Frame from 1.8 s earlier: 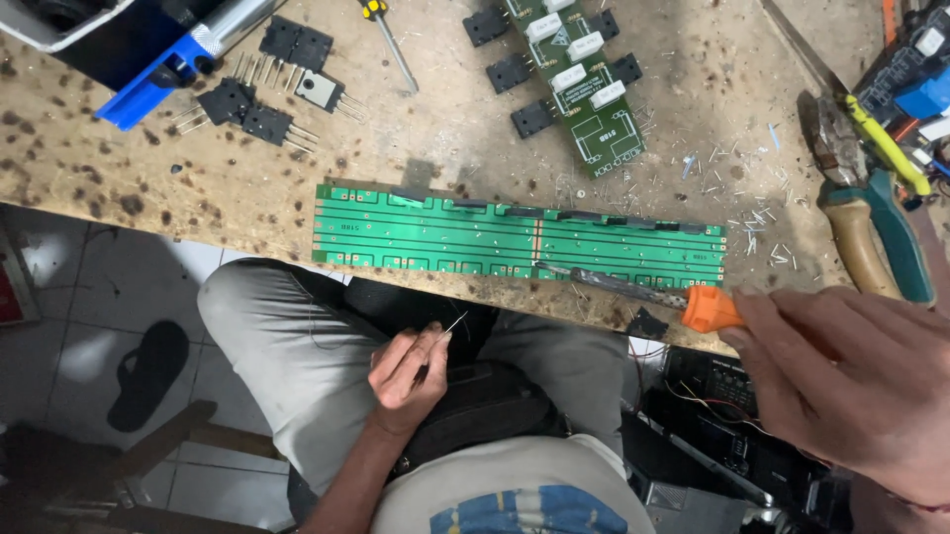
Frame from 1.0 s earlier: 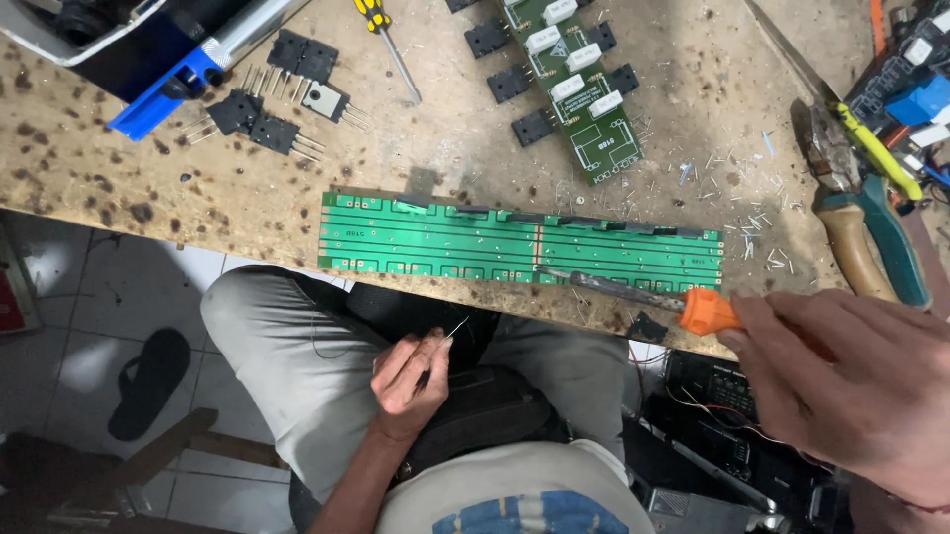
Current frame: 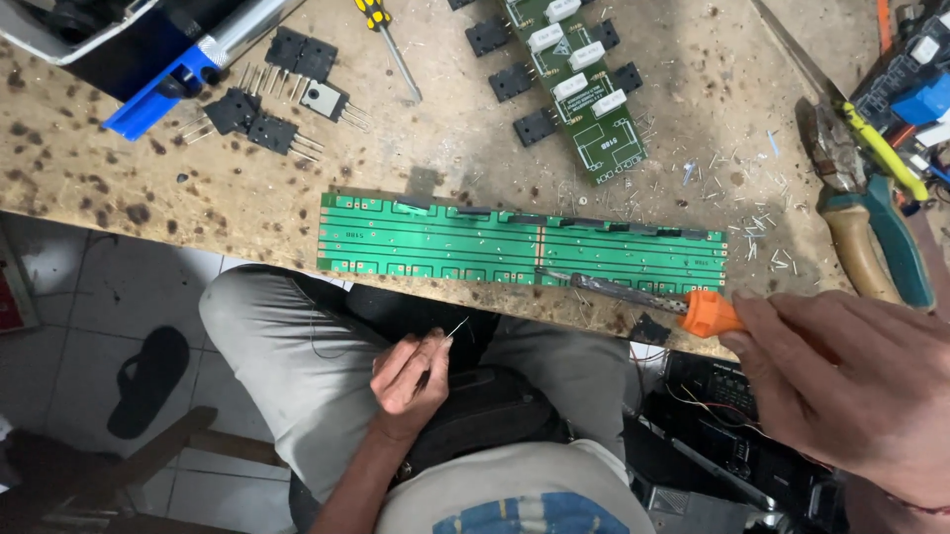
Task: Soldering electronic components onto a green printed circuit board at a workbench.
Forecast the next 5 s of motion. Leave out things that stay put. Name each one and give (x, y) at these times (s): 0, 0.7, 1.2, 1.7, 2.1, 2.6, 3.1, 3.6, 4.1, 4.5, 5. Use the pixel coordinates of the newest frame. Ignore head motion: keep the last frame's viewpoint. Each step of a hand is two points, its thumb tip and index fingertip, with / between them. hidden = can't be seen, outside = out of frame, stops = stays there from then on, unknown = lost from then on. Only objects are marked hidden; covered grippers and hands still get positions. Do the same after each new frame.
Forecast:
soldering iron with orange handle: (704, 313) (708, 315) (709, 314) (756, 316) (779, 316) (810, 316) (800, 309) (793, 308) (797, 307) stops
thin solder wire: (448, 335) (450, 335) (451, 334) (446, 336) (521, 356) (641, 386) (624, 367) (642, 361) (633, 362) (584, 326) (511, 273)
left hand: (445, 335)/(442, 343) (444, 336)/(443, 342) (445, 335)/(444, 340) (443, 340)/(438, 338) (527, 393)/(525, 377) (619, 364)/(651, 346) (590, 348)/(637, 334) (621, 345)/(640, 340) (621, 342)/(625, 346) (547, 325)/(555, 346) (540, 265)/(547, 298)
right hand: (730, 337)/(738, 302) (732, 339)/(744, 307) (735, 340)/(749, 310) (802, 384)/(789, 340) (807, 333)/(784, 341) (825, 332)/(800, 337) (818, 328)/(787, 323) (812, 324)/(779, 335) (817, 319)/(780, 337) (816, 319)/(777, 341) (823, 320)/(786, 353)

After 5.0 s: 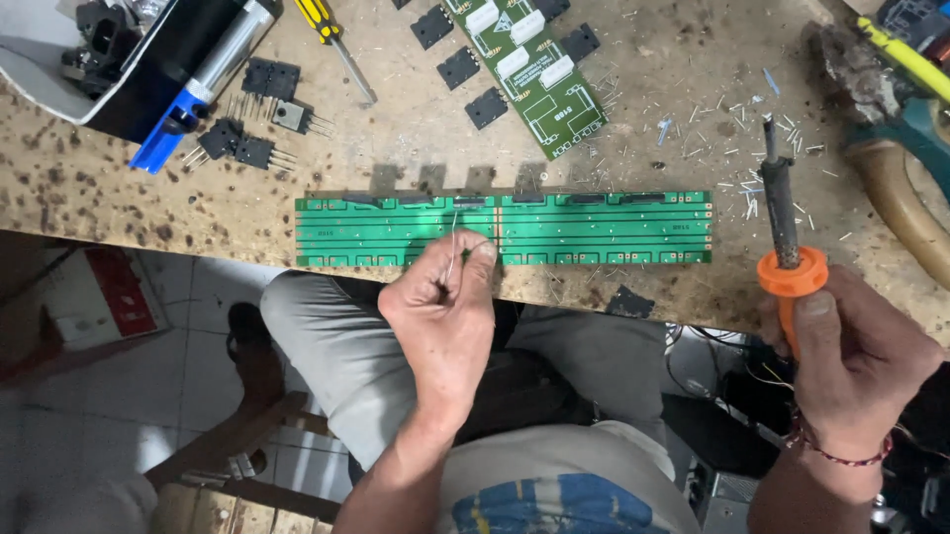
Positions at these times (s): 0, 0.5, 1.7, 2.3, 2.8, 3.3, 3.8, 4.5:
soldering iron with orange handle: (793, 271) (798, 272) (693, 299) (676, 290) (670, 289) (668, 290) (666, 290) (673, 292)
thin solder wire: (453, 255) (460, 248) (456, 268) (460, 260) (459, 258) (463, 256) (461, 257) (402, 306)
left hand: (484, 245)/(489, 277) (500, 245)/(454, 295) (490, 256)/(494, 276) (488, 255)/(492, 272) (490, 255)/(497, 266) (491, 255)/(495, 265) (490, 254)/(496, 259) (434, 289)/(429, 274)
right hand: (814, 280)/(783, 321) (822, 293)/(789, 324) (720, 330)/(727, 284) (705, 323)/(711, 272) (697, 316)/(703, 272) (694, 318)/(700, 271) (691, 316)/(697, 265) (699, 334)/(708, 274)

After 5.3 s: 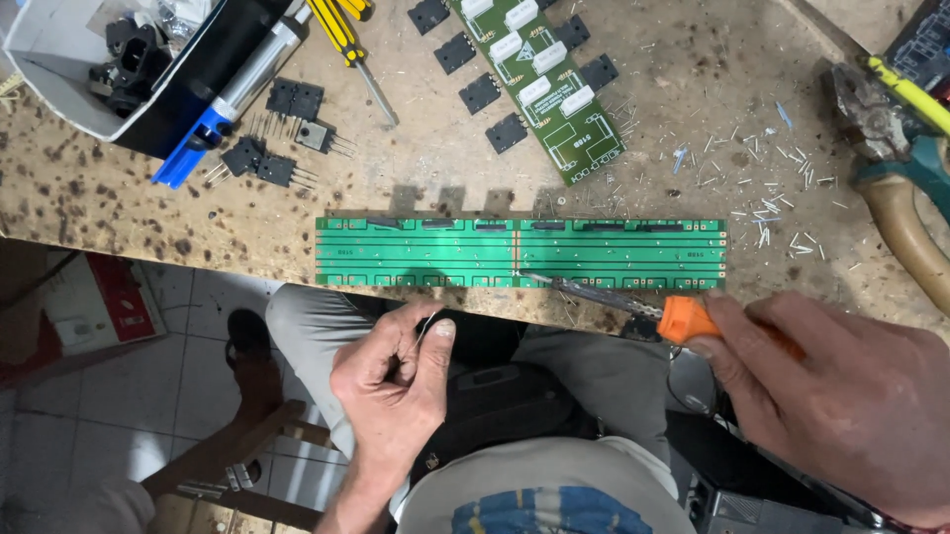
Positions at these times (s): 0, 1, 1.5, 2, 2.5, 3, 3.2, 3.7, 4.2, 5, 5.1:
thin solder wire: (420, 334) (438, 331) (450, 311) (492, 303) (501, 295) stops
left hand: (446, 325)/(440, 310) (456, 324)/(455, 313) (441, 325)/(461, 306) (489, 317)/(489, 312) (485, 298)/(487, 319) (488, 303)/(495, 303) stops
right hand: (699, 350)/(709, 300) (703, 354)/(707, 320) (698, 355)/(701, 320) (701, 352)/(706, 323) stops

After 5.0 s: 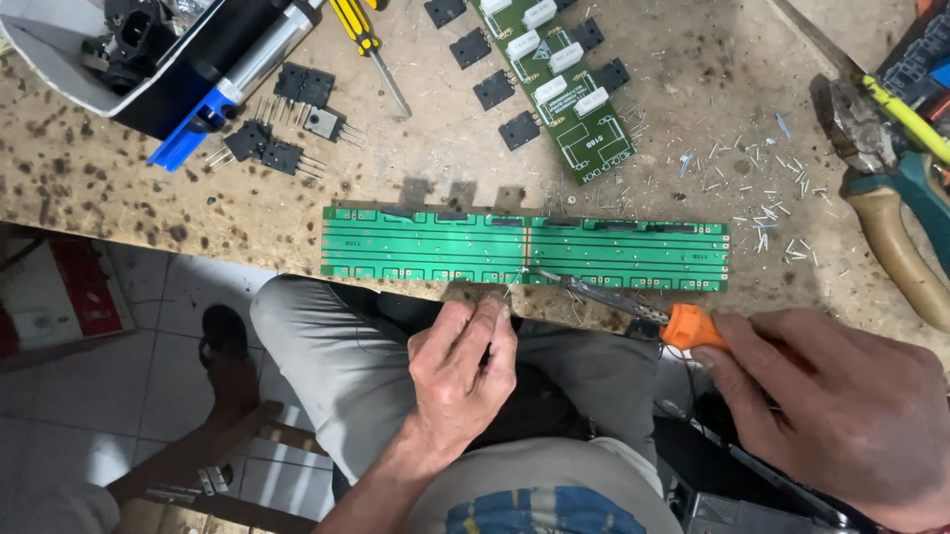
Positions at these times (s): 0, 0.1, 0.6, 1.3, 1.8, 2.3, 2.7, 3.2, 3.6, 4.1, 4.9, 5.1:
soldering iron with orange handle: (683, 326) (680, 326) (676, 326) (677, 329) (679, 327) (686, 326) (694, 326) (678, 341) (646, 340) (684, 331) (696, 309) (692, 310)
thin solder wire: (508, 292) (508, 293) (509, 292) (507, 292) (507, 290) (509, 290) (505, 293) (535, 344) (609, 400) (587, 381) (473, 301) (473, 301)
left hand: (494, 302)/(499, 299) (496, 303)/(503, 299) (496, 303)/(504, 297) (495, 302)/(504, 296) (497, 300)/(504, 293) (497, 299)/(505, 294) (492, 301)/(501, 297) (518, 357)/(529, 339) (597, 395)/(606, 392) (564, 387)/(576, 382) (462, 310)/(468, 303) (461, 311)/(469, 303)
right hand: (713, 353)/(721, 325) (711, 346)/(717, 323) (708, 348)/(713, 322) (703, 354)/(715, 326) (707, 350)/(717, 318) (713, 346)/(719, 317) (720, 350)/(730, 320) (703, 367)/(709, 341) (624, 381)/(639, 365) (652, 364)/(673, 336) (719, 336)/(726, 291) (717, 340)/(722, 293)

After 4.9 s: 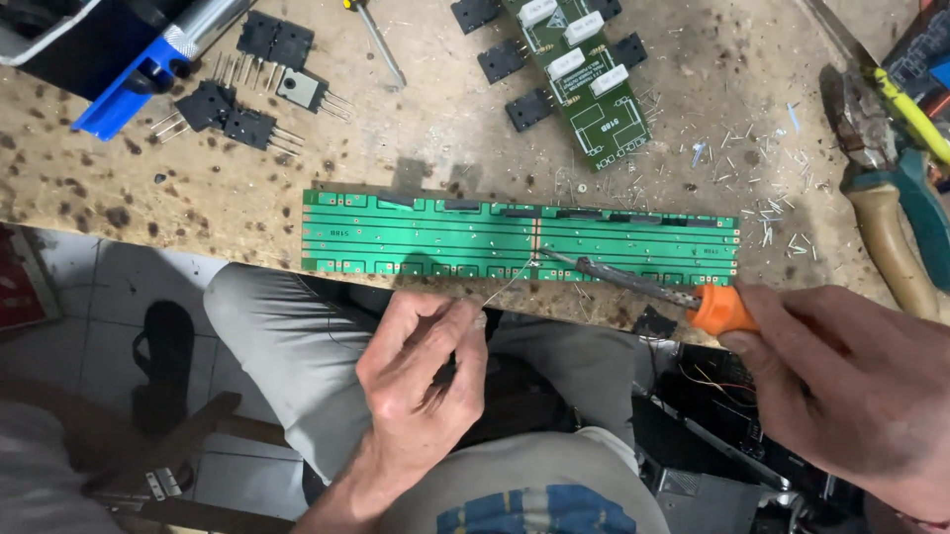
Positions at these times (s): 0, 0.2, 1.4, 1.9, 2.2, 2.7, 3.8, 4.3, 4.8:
thin solder wire: (485, 303) (485, 303) (484, 300) (486, 297) (488, 297) (490, 295) (495, 287) stops
left hand: (471, 311)/(481, 305) (470, 314)/(482, 305) (471, 308)/(481, 302) (473, 304)/(483, 295) (475, 304)/(485, 295) (475, 301)/(488, 294) (479, 296)/(493, 289) stops

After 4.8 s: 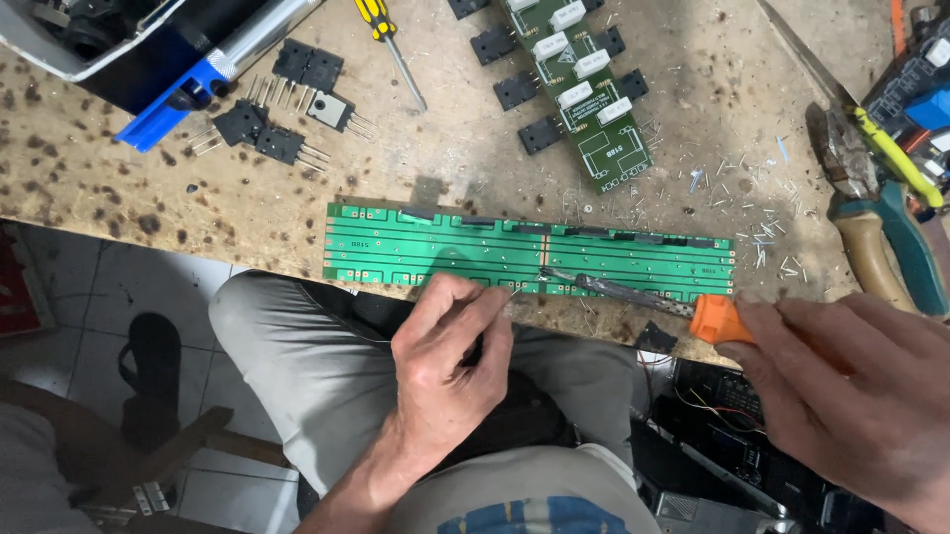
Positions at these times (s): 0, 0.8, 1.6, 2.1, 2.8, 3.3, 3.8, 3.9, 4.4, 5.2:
soldering iron with orange handle: (711, 319) (741, 323) (710, 320) (708, 320) (716, 318) (709, 321) (714, 319) (717, 319) (774, 339) (800, 356)
thin solder wire: (512, 295) (518, 293) (525, 287) (516, 272) (518, 277) (521, 276) (522, 277) (521, 275) (571, 408) (599, 391)
left hand: (497, 304)/(510, 294) (507, 305)/(517, 295) (509, 297)/(519, 285) (501, 281)/(507, 268) (501, 285)/(510, 275) (504, 285)/(514, 272) (508, 285)/(515, 272) (505, 285)/(513, 272) (589, 372)/(590, 356) (613, 345)/(623, 326)
right hand: (730, 350)/(745, 312) (758, 357)/(779, 315) (738, 358)/(740, 313) (728, 361)/(739, 314) (738, 345)/(747, 311) (735, 352)/(739, 308) (735, 351)/(742, 309) (736, 348)/(750, 313) (789, 363)/(812, 356) (818, 370)/(836, 358)

